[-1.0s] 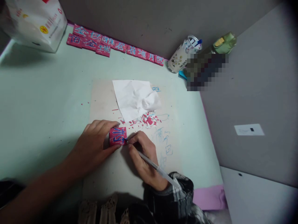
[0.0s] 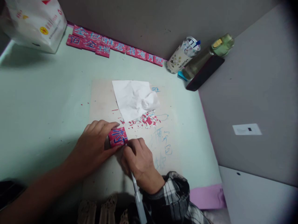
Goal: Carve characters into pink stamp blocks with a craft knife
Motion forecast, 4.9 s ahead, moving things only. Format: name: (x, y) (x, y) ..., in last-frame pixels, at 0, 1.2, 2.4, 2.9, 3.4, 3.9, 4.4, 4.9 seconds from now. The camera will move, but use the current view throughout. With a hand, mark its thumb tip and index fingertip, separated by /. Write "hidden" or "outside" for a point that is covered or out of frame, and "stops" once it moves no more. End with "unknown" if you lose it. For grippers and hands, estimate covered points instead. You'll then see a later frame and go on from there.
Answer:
pink stamp block with blue 村 character: (118, 137) (119, 138) (121, 135) (121, 135) (121, 136) (121, 141) (124, 143) (125, 141)
silver craft knife: (134, 179) (147, 163) (150, 154) (150, 152) (150, 151) (151, 150) (151, 151) (151, 158)
translucent plastic knife cap: (142, 213) (169, 193) (176, 170) (176, 166) (176, 163) (178, 161) (178, 163) (176, 176)
left hand: (122, 142)/(118, 126) (122, 142)/(117, 136) (121, 141)/(123, 129) (121, 140)/(123, 129) (123, 142)/(121, 130) (116, 146)/(122, 132) (119, 150)/(116, 141) (119, 142)/(124, 130)
right hand: (125, 151)/(122, 155) (134, 144)/(132, 147) (133, 144)/(134, 146) (133, 144)/(134, 146) (134, 143)/(136, 146) (134, 142)/(137, 146) (134, 142)/(136, 146) (131, 145)/(135, 150)

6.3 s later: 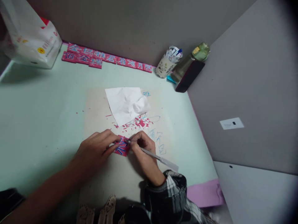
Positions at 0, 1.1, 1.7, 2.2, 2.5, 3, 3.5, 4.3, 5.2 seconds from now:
silver craft knife: (147, 152) (186, 133) (194, 78) (191, 108) (147, 150) (131, 154) (131, 153) (131, 154) (131, 151)
translucent plastic knife cap: (171, 166) (211, 153) (201, 137) (195, 127) (155, 179) (132, 181) stops
left hand: (118, 143)/(119, 142) (116, 142)/(117, 144) (116, 140)/(117, 144) (116, 140)/(119, 143) (117, 139)/(117, 144) (113, 143)/(119, 141) (101, 157)/(118, 148) (111, 139)/(111, 141) (114, 143)/(112, 139)
right hand: (131, 143)/(133, 146) (170, 117)/(161, 119) (194, 71)/(197, 67) (184, 96)/(180, 93) (136, 138)/(132, 130) (116, 155)/(119, 137) (119, 151)/(120, 137) (117, 153)/(119, 138) (117, 152)/(120, 137)

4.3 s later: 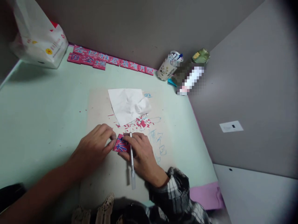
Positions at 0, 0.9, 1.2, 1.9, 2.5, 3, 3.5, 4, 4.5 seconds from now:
pink stamp block with blue 村 character: (122, 144) (124, 144) (123, 143) (126, 143) (125, 143) (123, 142) (127, 138) (128, 145) (118, 144)
silver craft knife: (132, 154) (132, 151) (133, 150) (133, 150) (133, 151) (134, 151) (144, 150) (149, 153) (158, 154)
translucent plastic knife cap: (133, 180) (134, 179) (134, 178) (134, 178) (134, 178) (134, 178) (143, 182) (159, 182) (176, 177)
left hand: (113, 138)/(113, 140) (116, 142)/(114, 139) (122, 141)/(119, 141) (114, 137)/(112, 139) (114, 136)/(113, 138) (117, 145)/(117, 138) (117, 140)/(119, 129) (119, 138)/(120, 130) (119, 145)/(121, 133)
right hand: (118, 152)/(121, 138) (118, 151)/(122, 137) (121, 148)/(122, 137) (121, 148)/(123, 137) (121, 148)/(121, 137) (123, 152)/(124, 136) (127, 152)/(135, 132) (135, 143)/(136, 138) (146, 139)/(134, 138)

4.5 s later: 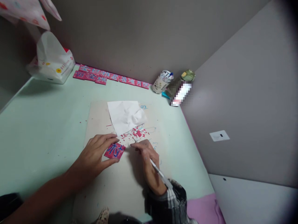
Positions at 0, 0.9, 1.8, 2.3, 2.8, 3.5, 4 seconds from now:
pink stamp block with blue 村 character: (115, 151) (114, 144) (115, 146) (115, 146) (115, 146) (115, 146) (113, 148)
silver craft knife: (151, 162) (140, 156) (140, 158) (147, 150) (146, 146) (139, 146) (141, 152)
translucent plastic knife cap: (168, 184) (149, 183) (131, 165) (121, 156) (122, 156) (121, 162) hidden
right hand: (141, 148)/(130, 147) (135, 153)/(131, 149) (138, 150)/(136, 148) (149, 144)/(149, 139) (152, 140)/(152, 139) (142, 141)/(136, 144) (142, 158)/(138, 148)

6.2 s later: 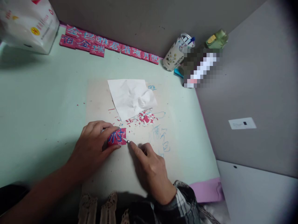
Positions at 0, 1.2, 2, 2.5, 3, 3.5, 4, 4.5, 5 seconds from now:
pink stamp block with blue 村 character: (117, 137) (117, 137) (117, 137) (117, 138) (117, 138) (117, 138) (117, 138) (117, 139) (122, 142)
silver craft knife: (128, 141) (127, 139) (130, 140) (129, 138) (129, 138) (129, 138) (130, 139) (129, 138) (146, 140)
left hand: (123, 144)/(118, 129) (123, 145)/(118, 130) (122, 145)/(118, 129) (121, 145)/(118, 129) (121, 144)/(120, 130) (121, 145)/(119, 129) (120, 145)/(119, 130) (119, 143)/(118, 129) (115, 143)/(122, 140)
right hand: (146, 157)/(130, 142) (142, 154)/(131, 140) (145, 151)/(133, 140) (145, 149)/(132, 139) (146, 149)/(132, 138) (146, 148)/(132, 138) (146, 147)/(133, 139) (146, 148)/(132, 138) (155, 148)/(148, 140)

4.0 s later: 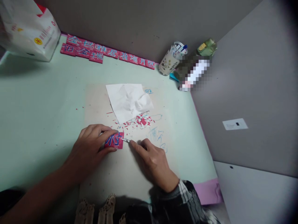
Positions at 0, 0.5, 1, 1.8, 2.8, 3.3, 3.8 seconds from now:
pink stamp block with blue 村 character: (115, 141) (114, 141) (118, 143) (119, 146) hidden hidden hidden
silver craft knife: (127, 141) (126, 140) (143, 142) (143, 143) (106, 142) (107, 143) (108, 145)
small teal plastic piece: (173, 77) (173, 77) (173, 77) (173, 77) (173, 77) (172, 74) (154, 104)
left hand: (117, 147)/(116, 132) (117, 145)/(116, 131) (112, 145)/(119, 142) (115, 144)/(117, 146) (126, 138)/(139, 134) unknown
right hand: (143, 149)/(131, 141) (143, 150)/(130, 140) (152, 149)/(144, 142) (151, 149)/(144, 142) (121, 154)/(115, 152) (165, 80)/(168, 76) (162, 107)/(157, 102)

